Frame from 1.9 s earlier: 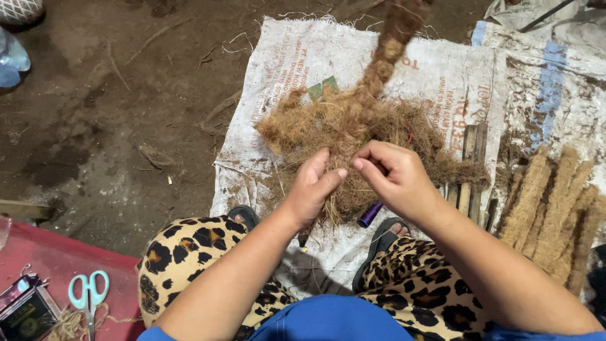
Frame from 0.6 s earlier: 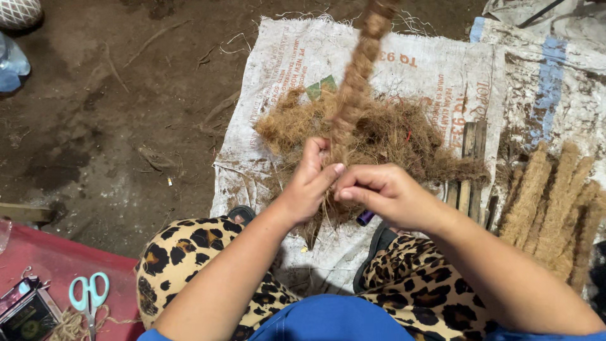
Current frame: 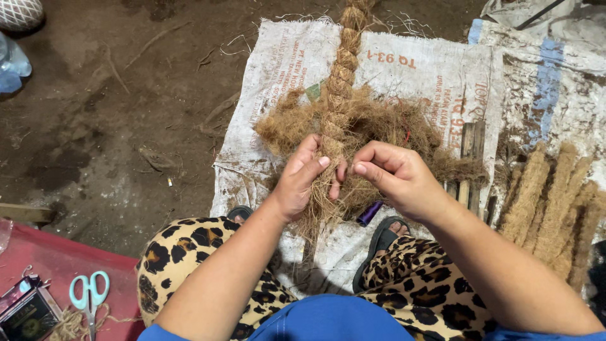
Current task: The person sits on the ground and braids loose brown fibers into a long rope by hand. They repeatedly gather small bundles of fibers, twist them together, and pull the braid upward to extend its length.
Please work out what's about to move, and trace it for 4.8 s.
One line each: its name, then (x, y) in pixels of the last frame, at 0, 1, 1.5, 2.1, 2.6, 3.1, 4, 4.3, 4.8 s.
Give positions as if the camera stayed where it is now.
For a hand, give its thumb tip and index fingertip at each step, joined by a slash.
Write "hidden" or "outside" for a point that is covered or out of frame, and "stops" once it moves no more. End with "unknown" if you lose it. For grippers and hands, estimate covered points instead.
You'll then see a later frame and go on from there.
stick wrapped in twisted brown coir fiber: (337, 106) (358, 111) (370, 111) (371, 109) (375, 108) (378, 116) (333, 127) (334, 130) (343, 130)
left hand: (328, 157)/(338, 143) (329, 161)/(348, 150) (337, 156)/(327, 112) (340, 158)/(333, 111) (345, 161)/(333, 111) (351, 158)/(339, 107) (321, 150)/(323, 126) (327, 148)/(324, 127) (335, 152)/(330, 127)
right hand: (359, 168)/(356, 173) (355, 157)/(358, 160) (363, 157)/(379, 166) (364, 153)/(360, 144) (362, 153)/(369, 159) (363, 142)/(376, 152) (353, 145)/(355, 148) (350, 143)/(351, 146) (359, 140)/(363, 132)

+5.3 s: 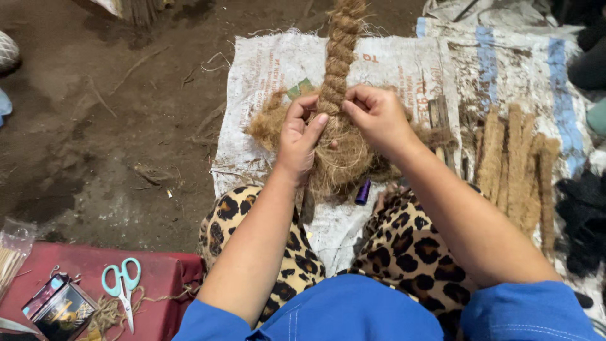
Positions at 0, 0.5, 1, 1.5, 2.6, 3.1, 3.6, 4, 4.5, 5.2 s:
stick wrapped in twisted brown coir fiber: (332, 95) (331, 89) (337, 75) (350, 77) (360, 80) (354, 80) (355, 79) (363, 78) (370, 81) (375, 83)
left hand: (324, 118)/(320, 99) (327, 116)/(320, 99) (329, 119)/(324, 103) (326, 115)/(327, 105) (312, 121)/(317, 116) (332, 132)/(316, 131) (333, 132)/(330, 130) (270, 107)/(268, 98) (319, 124)/(321, 127) (330, 141)/(324, 144)
right hand: (347, 107)/(345, 108) (349, 111)/(345, 111) (348, 99)/(344, 110) (342, 103)/(343, 112) (343, 104)/(364, 116) (337, 100)/(356, 113) (338, 100)/(360, 114) (349, 92)/(362, 108) (363, 95)/(378, 106) (371, 102)/(376, 113)

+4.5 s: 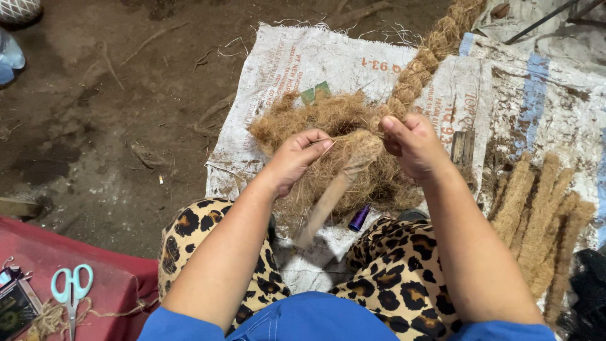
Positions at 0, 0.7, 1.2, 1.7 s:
left hand: (331, 144)/(333, 147) (339, 169)/(332, 170) (333, 147)/(330, 141) (334, 157)/(343, 153)
right hand: (386, 121)/(402, 136) (394, 130)/(398, 142) (392, 131)/(402, 146) (383, 131)/(390, 144)

